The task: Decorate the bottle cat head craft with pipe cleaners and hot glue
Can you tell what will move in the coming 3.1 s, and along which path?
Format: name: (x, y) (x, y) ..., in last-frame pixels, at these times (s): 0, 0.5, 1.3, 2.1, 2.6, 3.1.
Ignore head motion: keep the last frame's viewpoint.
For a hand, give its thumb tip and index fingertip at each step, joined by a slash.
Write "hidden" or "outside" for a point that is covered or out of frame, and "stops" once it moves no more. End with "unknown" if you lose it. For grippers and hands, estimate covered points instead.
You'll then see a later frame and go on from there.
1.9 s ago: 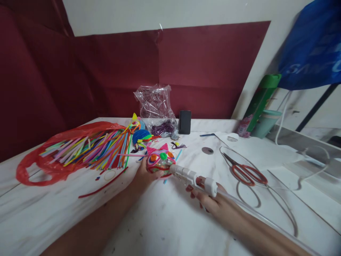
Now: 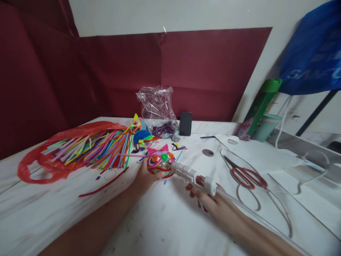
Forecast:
white hot glue gun: (195, 178) (195, 180) (195, 178) (193, 181) (193, 181) (202, 174)
right hand: (194, 189)/(191, 193) (194, 189)/(190, 195) (194, 189)/(189, 193) (191, 189)/(188, 194) (190, 189)/(187, 191) (200, 180)/(195, 185)

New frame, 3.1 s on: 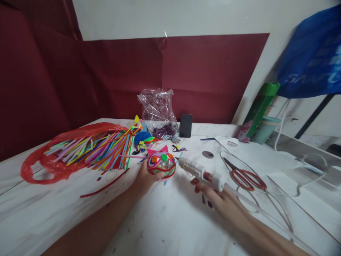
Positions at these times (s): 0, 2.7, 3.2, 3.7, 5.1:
pink bottle cat head craft: (161, 164) (154, 159) (153, 159) hidden (167, 171)
white hot glue gun: (202, 175) (193, 170) stops
left hand: (163, 172)/(155, 158) (159, 166)/(145, 155) (158, 167)/(144, 156) unknown
right hand: (199, 181)/(195, 186) (232, 155)/(223, 155) (208, 164)/(209, 159) (210, 156)/(209, 160) (173, 187)/(175, 165)

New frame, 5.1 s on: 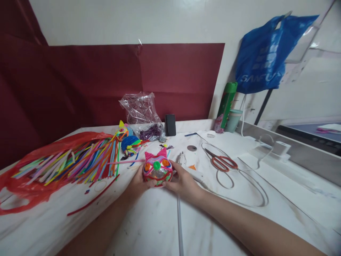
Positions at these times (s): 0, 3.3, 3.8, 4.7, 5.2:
pink bottle cat head craft: (157, 170) hidden hidden (145, 161) (156, 166)
black smartphone: (170, 125) (170, 126) (164, 126) stops
right hand: (164, 183)/(163, 163) (172, 131)/(174, 129) (164, 132)/(166, 131) (171, 127)/(172, 127) (164, 175)/(163, 166)

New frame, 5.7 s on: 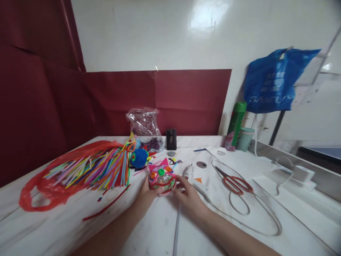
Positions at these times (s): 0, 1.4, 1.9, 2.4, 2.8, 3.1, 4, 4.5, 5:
pink bottle cat head craft: (161, 178) (166, 180) (167, 179) (166, 183) stops
left hand: (164, 187)/(158, 173) (168, 192)/(163, 173) (167, 192)/(161, 173) (165, 188)/(161, 176) (164, 186)/(163, 173) (164, 189)/(162, 175) (165, 189)/(163, 176) stops
right hand: (173, 188)/(171, 177) (171, 191)/(173, 176) (171, 192)/(172, 174) (169, 196)/(172, 178) (170, 195)/(172, 176) (170, 196)/(172, 176) stops

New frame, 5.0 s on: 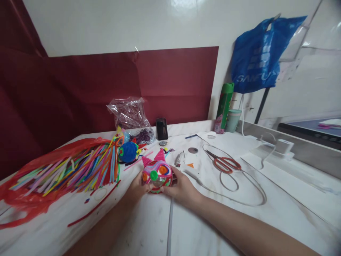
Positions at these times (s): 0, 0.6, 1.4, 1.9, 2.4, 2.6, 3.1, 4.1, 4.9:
pink bottle cat head craft: (157, 175) (156, 173) (156, 175) (155, 174) (143, 167) (148, 170) (148, 172) (141, 171) (141, 171)
left hand: (155, 183)/(154, 169) (153, 177)/(154, 165) (154, 177)/(152, 168) (154, 178)/(151, 166) (145, 170)/(141, 163) (150, 174)/(144, 164) (150, 174)/(144, 165) (105, 159)/(108, 167) (101, 159)/(102, 168)
right hand: (160, 190)/(161, 169) (161, 184)/(161, 170) (160, 188)/(161, 171) (159, 188)/(160, 170) (186, 166)/(184, 159) (188, 173)/(187, 171) (194, 167)/(190, 162) (181, 175)/(177, 170) (182, 173)/(177, 168)

